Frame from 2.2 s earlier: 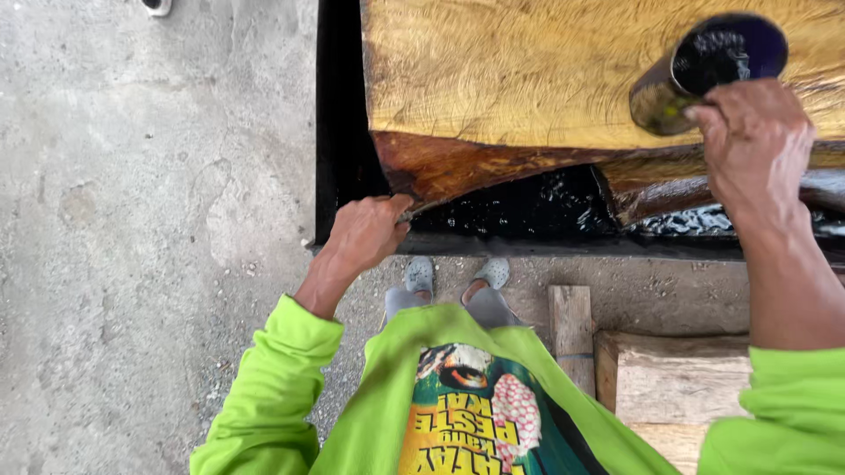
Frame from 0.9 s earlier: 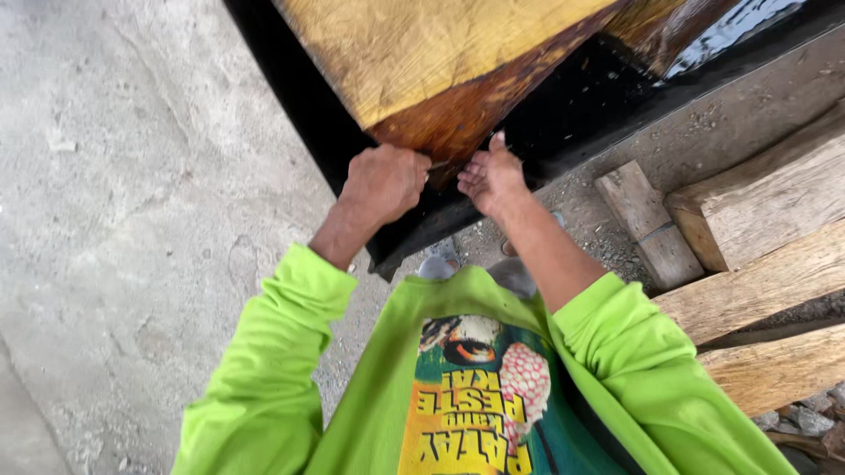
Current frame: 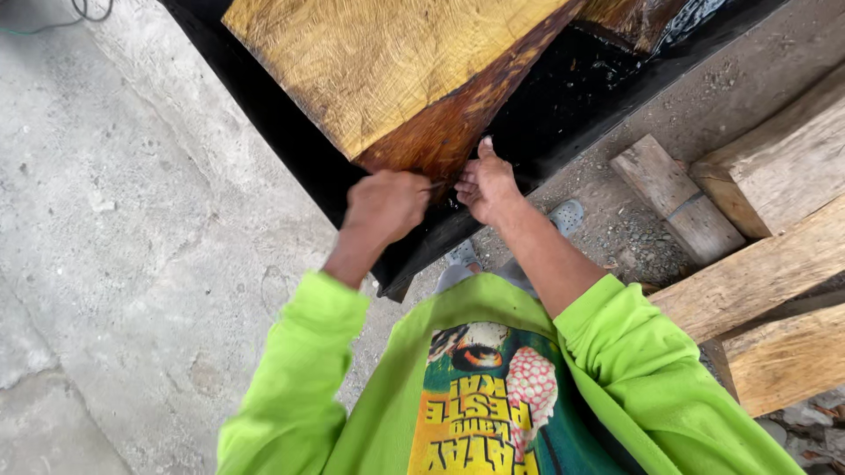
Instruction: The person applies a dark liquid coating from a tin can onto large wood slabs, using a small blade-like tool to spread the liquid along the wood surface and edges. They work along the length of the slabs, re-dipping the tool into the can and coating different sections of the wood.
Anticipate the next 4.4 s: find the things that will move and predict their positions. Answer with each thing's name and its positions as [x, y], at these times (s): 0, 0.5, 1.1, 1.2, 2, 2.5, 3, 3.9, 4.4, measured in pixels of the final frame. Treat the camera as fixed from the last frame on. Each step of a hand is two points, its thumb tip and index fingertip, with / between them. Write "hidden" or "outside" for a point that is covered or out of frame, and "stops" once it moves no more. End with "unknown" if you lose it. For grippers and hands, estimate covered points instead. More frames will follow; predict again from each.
left hand: [424, 198]/[423, 200] [428, 197]/[423, 199] [430, 199]/[423, 201] [432, 198]/[425, 202] [432, 201]/[428, 206] [431, 206]/[428, 207] [430, 200]/[423, 205] [438, 198]/[435, 188] [430, 193]/[426, 178]
right hand: [486, 136]/[459, 164] [483, 136]/[462, 165] [475, 144]/[458, 160] [472, 141]/[459, 159] [470, 133]/[456, 152] [473, 133]/[455, 155] [470, 136]/[453, 150] [457, 159]/[459, 159] [453, 157]/[449, 160]

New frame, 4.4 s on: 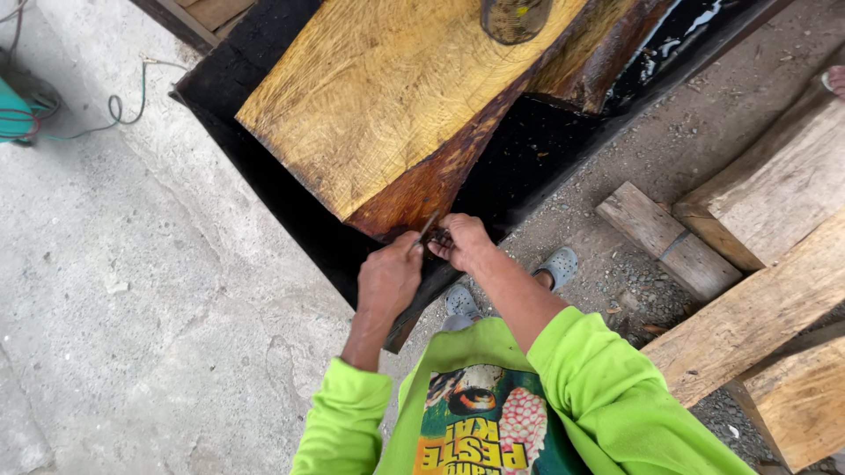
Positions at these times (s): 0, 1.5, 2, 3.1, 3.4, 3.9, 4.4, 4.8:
small metal blade tool: [424, 232] [482, 267] [442, 228] [434, 209] [441, 203] [446, 199] [437, 207] [450, 190]
left hand: [418, 249]/[414, 236] [479, 293]/[474, 269] [443, 244]/[435, 217] [434, 220]/[427, 205] [437, 215]/[430, 200] [440, 216]/[431, 216] [439, 215]/[431, 206] [444, 210]/[434, 211]
right hand: [440, 216]/[437, 219] [631, 428]/[628, 429] [683, 321]/[682, 323] [474, 176]/[469, 174] [473, 171]/[467, 172] stops

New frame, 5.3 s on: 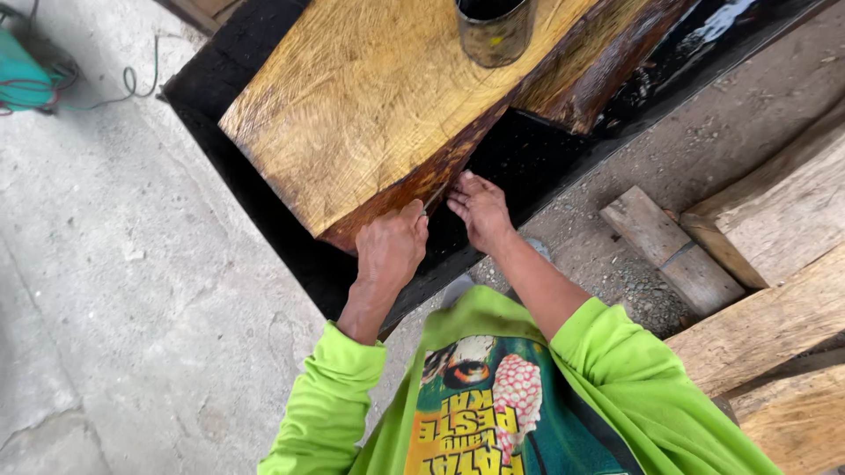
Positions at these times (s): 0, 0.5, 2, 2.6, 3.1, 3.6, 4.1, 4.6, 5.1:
small metal blade tool: [428, 206] [439, 191] [433, 182] [446, 181] [446, 184] [464, 164] [452, 165] [469, 150] [475, 142]
left hand: [426, 215]/[417, 206] [432, 207]/[423, 199] [435, 191]/[425, 186] [443, 195]/[434, 185] [441, 200]/[434, 188] [452, 175]/[443, 173] [456, 171]/[447, 167] [459, 165]/[445, 163] [463, 159]/[452, 160]
right hand: [466, 175]/[455, 178] [476, 167]/[460, 166] [481, 165]/[462, 164] [476, 157]/[463, 159] [467, 153]/[464, 159] [490, 146]/[478, 142] [488, 139]/[474, 138] [497, 125]/[480, 128] [502, 120]/[477, 126]

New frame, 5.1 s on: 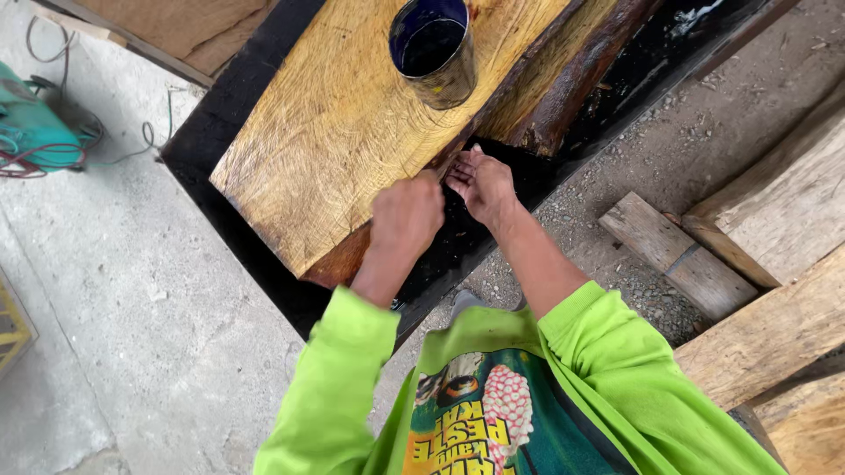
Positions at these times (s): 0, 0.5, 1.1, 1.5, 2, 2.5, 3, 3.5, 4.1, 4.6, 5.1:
small metal blade tool: [442, 174] [439, 188] [411, 206] [396, 240] [410, 228] [407, 232] [412, 234] [384, 255] [350, 261] [378, 252] [433, 240]
thin strip of bark: hidden hidden hidden [450, 183] [452, 181] [454, 181] [457, 181] [439, 196] [427, 252] [678, 360] hidden
left hand: [433, 191]/[423, 193] [435, 199]/[426, 197] [403, 218]/[394, 219] [392, 251]/[386, 247] [410, 241]/[401, 243] [404, 246]/[394, 249] [403, 247]/[397, 249] [381, 267]/[375, 255] [351, 274]/[342, 257] [378, 265]/[373, 244] [432, 254]/[426, 231]
right hand: [476, 147]/[454, 154] [473, 143]/[459, 154] [453, 164]/[451, 165] [435, 195]/[443, 199] [449, 184]/[453, 191] [447, 187]/[448, 192] [449, 189]/[449, 193] [445, 209]/[443, 208] [453, 249]/[446, 252] [698, 393]/[692, 371] [712, 326]/[712, 314]

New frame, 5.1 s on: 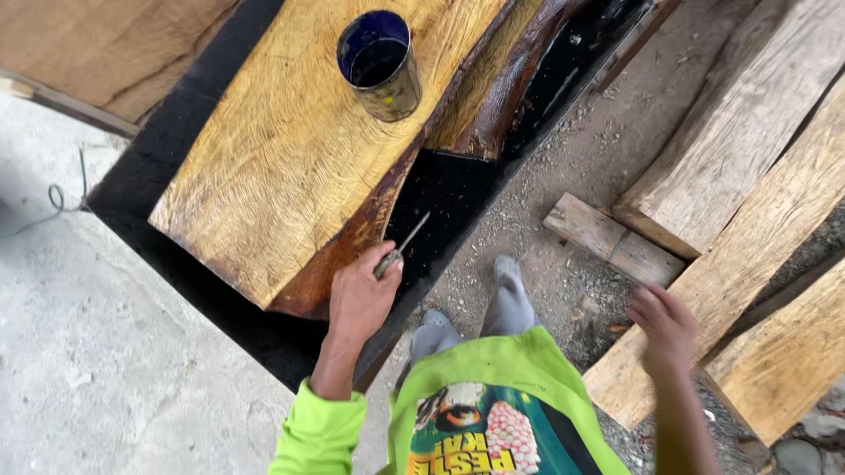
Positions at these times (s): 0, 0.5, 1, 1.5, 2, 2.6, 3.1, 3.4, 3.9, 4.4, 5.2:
small metal blade tool: [397, 251] [399, 184] [395, 192] [407, 181] [406, 175] [400, 179] [397, 181] [394, 194] [395, 166] [412, 161] [384, 164]
left hand: [399, 263]/[389, 243] [402, 196]/[390, 179] [395, 207]/[387, 191] [403, 205]/[395, 189] [403, 198]/[396, 184] [398, 192]/[391, 177] [393, 197]/[387, 182] [396, 208]/[387, 193] [387, 183]/[384, 173] [406, 190]/[399, 175] [388, 172]/[382, 154]
right hand: [651, 294]/[649, 285] [439, 172]/[431, 170] [439, 129]/[426, 139] [446, 112]/[433, 134] [446, 115]/[435, 138] [443, 112]/[428, 131] [440, 112]/[425, 132] [439, 115]/[424, 134] [439, 113]/[427, 134] [437, 113]/[422, 133] [410, 128]/[408, 145]

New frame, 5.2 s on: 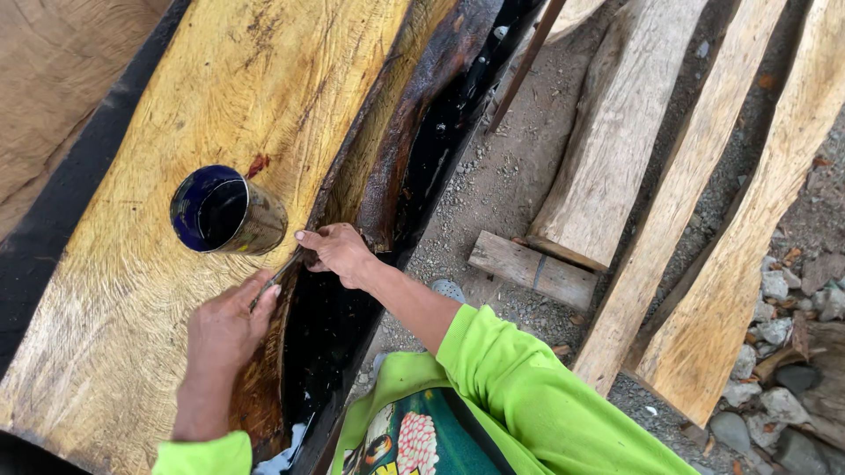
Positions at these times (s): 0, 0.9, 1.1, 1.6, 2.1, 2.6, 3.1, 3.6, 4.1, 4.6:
small metal blade tool: [271, 284] [267, 279] [270, 276] [269, 275] [282, 268] [285, 288] [294, 281] [296, 276] [290, 280] [296, 274]
left hand: [276, 292]/[267, 273] [274, 285]/[266, 265] [274, 285]/[266, 264] [272, 286]/[263, 265] [270, 276]/[259, 259] [282, 298]/[272, 281] [292, 300]/[281, 281] [302, 279]/[291, 260] [286, 294]/[279, 275] [294, 290]/[287, 273]
right hand: [296, 233]/[300, 246] [289, 234]/[303, 251] [289, 234]/[303, 251] [285, 232]/[302, 249] [313, 209]/[304, 228] [323, 219]/[319, 222] [323, 223]/[319, 224] [322, 222]/[318, 229] [305, 247]/[311, 234] [304, 247]/[313, 237]

